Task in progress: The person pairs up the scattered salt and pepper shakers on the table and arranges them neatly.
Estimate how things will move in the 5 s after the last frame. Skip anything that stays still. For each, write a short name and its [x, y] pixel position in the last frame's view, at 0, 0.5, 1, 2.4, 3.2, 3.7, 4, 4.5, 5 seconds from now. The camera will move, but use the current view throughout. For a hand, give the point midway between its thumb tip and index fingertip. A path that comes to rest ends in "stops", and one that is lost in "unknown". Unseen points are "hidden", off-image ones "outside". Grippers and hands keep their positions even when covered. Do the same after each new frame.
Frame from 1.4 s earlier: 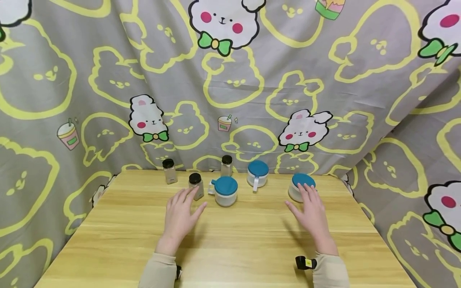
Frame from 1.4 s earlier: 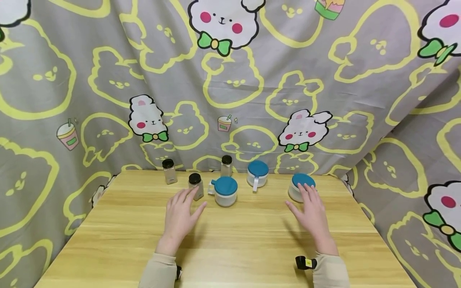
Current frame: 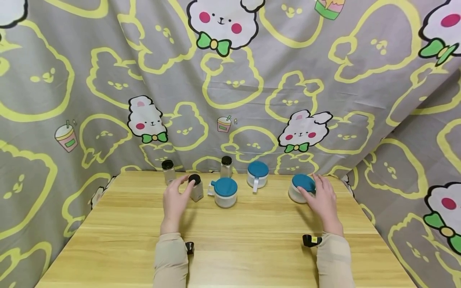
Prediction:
left hand: [190, 179] [188, 178] [185, 182] [191, 187] [196, 184] [199, 183] stops

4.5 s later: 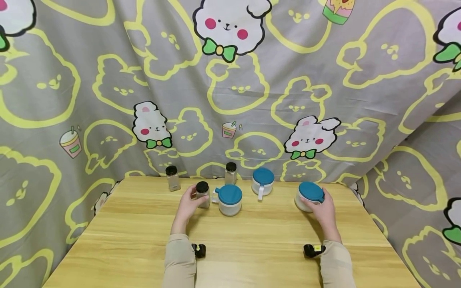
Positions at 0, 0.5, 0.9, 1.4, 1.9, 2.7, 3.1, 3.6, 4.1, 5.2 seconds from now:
glass shaker with black cap: [203, 194] [204, 195] [203, 195] [203, 195] [203, 197] [203, 196] [204, 199] [206, 204] [213, 207] [229, 213]
white seasoning jar with blue lid: [310, 196] [310, 196] [309, 196] [308, 197] [309, 198] [308, 198] [308, 200] [310, 202] hidden [311, 206]
left hand: [203, 191] [204, 191] [203, 192] [203, 193] [202, 193] [202, 193] [204, 195] [207, 199] [213, 202] [230, 208]

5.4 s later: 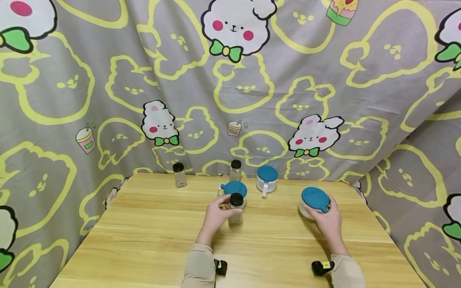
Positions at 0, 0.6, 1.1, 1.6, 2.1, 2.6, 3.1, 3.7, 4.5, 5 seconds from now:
glass shaker with black cap: [236, 208] [243, 211] [250, 213] [257, 214] [267, 215] [273, 215] [280, 215] [290, 214] [298, 213] [301, 212]
white seasoning jar with blue lid: [314, 202] [317, 205] [322, 207] [327, 209] [329, 211] [328, 211] [334, 211] stops
left hand: [237, 204] [243, 206] [251, 207] [258, 209] [270, 210] [275, 210] [284, 210] [294, 209] [303, 209] [305, 208]
right hand: [319, 201] [322, 202] [327, 205] [332, 207] [333, 209] [333, 209] [339, 209] stops

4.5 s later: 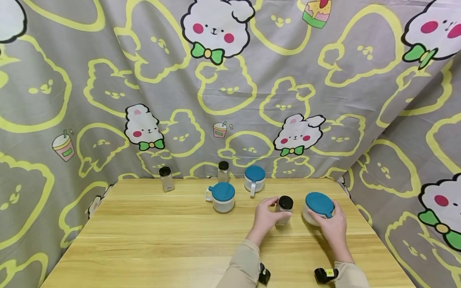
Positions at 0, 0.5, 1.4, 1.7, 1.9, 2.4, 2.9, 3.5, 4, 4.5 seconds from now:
glass shaker with black cap: [284, 210] [287, 210] [291, 209] [293, 209] [294, 210] stops
left hand: [288, 206] [291, 206] [296, 204] [297, 205] [298, 205] [301, 207] stops

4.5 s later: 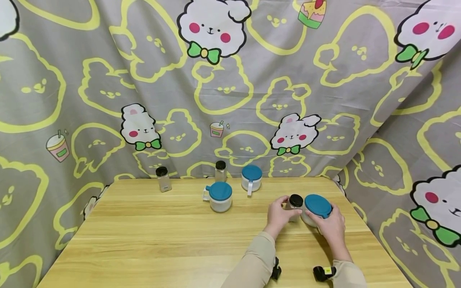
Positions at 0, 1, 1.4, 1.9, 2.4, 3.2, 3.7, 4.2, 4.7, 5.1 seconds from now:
left hand: [299, 206] [293, 199] [288, 198] [282, 201] [274, 203] [263, 206] [257, 205] [250, 200] [236, 193] [227, 187]
right hand: [321, 208] [323, 204] [326, 201] [329, 199] [326, 199] [312, 201] [304, 202] [293, 205] [276, 209] [263, 212]

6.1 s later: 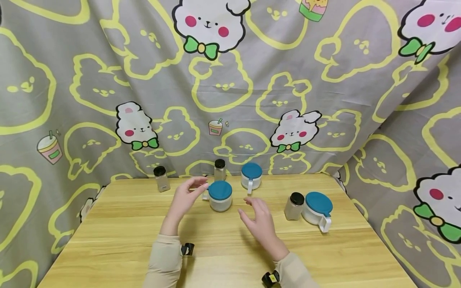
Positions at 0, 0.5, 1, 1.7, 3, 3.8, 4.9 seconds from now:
left hand: [206, 183] [191, 180] [178, 179] [171, 181] [166, 183] [164, 185] [159, 184]
right hand: [242, 206] [231, 206] [221, 204] [212, 204] [214, 190] stops

